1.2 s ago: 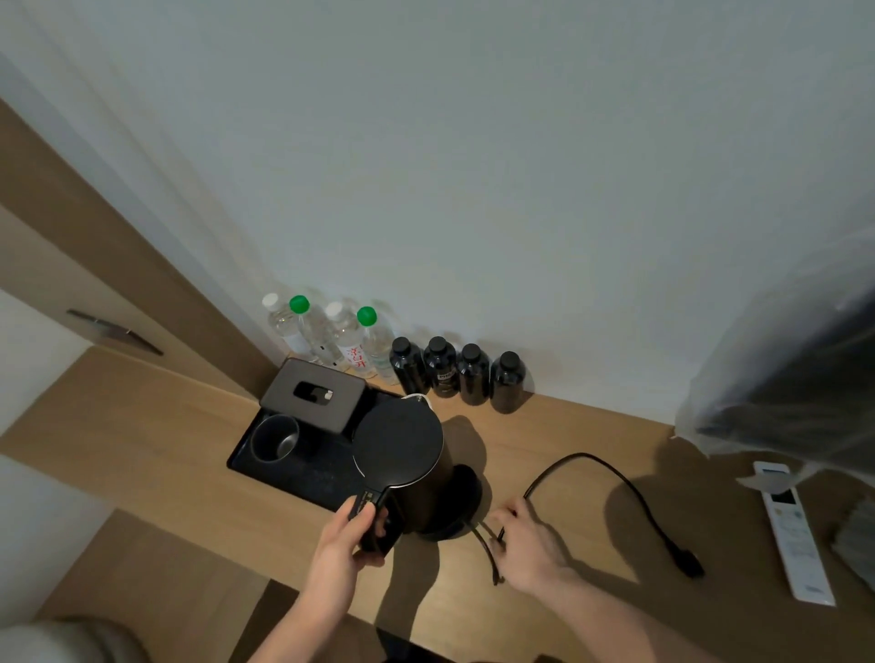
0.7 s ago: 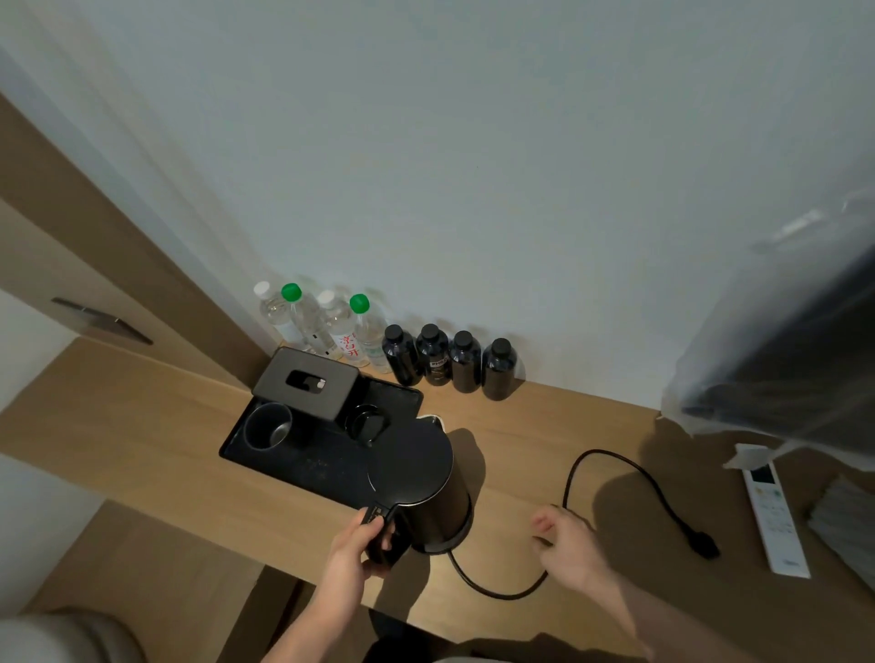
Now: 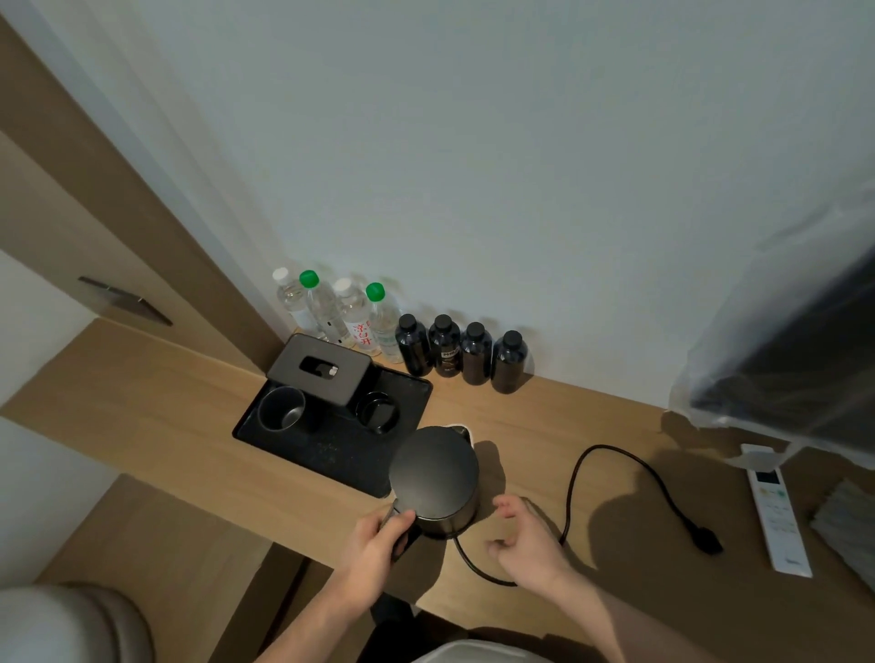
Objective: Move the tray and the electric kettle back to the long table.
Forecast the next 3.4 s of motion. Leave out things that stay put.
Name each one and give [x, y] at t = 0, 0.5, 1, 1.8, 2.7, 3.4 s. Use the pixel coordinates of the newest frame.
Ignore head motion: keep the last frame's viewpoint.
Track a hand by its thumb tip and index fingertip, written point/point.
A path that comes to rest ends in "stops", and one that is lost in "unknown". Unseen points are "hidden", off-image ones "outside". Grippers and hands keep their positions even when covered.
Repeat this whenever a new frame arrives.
black electric kettle: [435, 480] [429, 487] [434, 478] [455, 428] [460, 394] [464, 392]
black kettle base with power cord: [457, 539] [457, 539] [453, 536] [475, 487] [585, 490] [538, 409]
left hand: [413, 505]/[402, 543] [413, 504]/[403, 552] [409, 485]/[402, 529] [428, 450]/[441, 460] [433, 430]/[430, 448] [424, 419]/[422, 418]
right hand: [485, 542]/[491, 499] [478, 558]/[487, 505] [460, 540]/[468, 492] [476, 471]/[490, 426] [651, 517]/[680, 485] [516, 466]/[548, 437]

